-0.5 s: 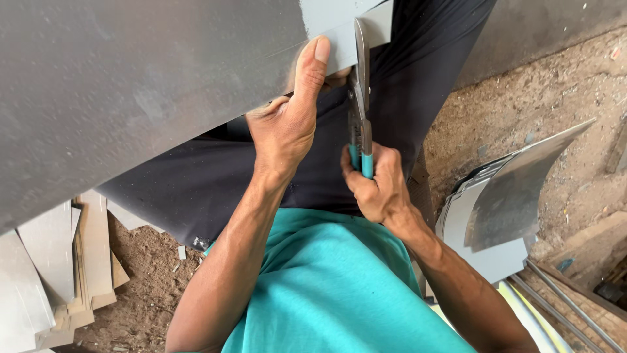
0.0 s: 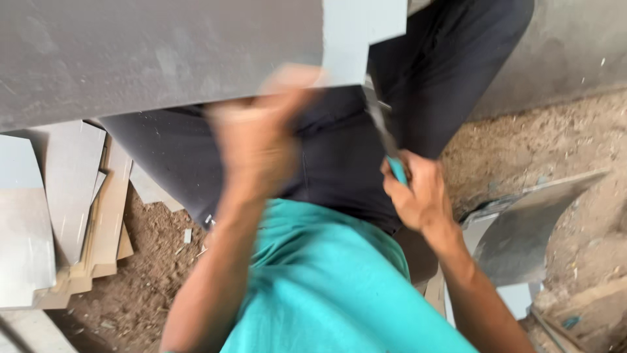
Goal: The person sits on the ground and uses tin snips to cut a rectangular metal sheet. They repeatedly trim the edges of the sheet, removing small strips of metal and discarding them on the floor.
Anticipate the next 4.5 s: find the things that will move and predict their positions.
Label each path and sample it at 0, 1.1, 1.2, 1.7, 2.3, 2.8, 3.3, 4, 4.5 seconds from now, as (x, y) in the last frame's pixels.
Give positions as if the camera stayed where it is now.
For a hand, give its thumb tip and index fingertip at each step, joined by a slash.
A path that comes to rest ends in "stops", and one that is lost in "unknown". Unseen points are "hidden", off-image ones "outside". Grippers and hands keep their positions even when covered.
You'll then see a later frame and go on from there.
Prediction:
tin snips with teal handles: (384, 135) (317, 133) (316, 132) (323, 123) (401, 142) (395, 136) (406, 146) (227, 183) (314, 129)
rectangular grey metal sheet: (186, 51) (305, 14) (305, 20) (293, 20) (279, 33) (276, 30) outside outside outside
left hand: (277, 80)/(258, 59) (234, 94)/(238, 84) (234, 94)/(237, 84) outside/(210, 42) (402, 86)/(393, 82) (397, 84)/(387, 77) (367, 62)/(324, 45) outside outside
right hand: (390, 181)/(387, 175) (340, 203)/(309, 166) (339, 197)/(311, 166) (357, 180)/(344, 175) (385, 203)/(371, 162) (379, 188)/(374, 183) (395, 195)/(384, 186) (271, 218)/(259, 219) (328, 184)/(319, 178)

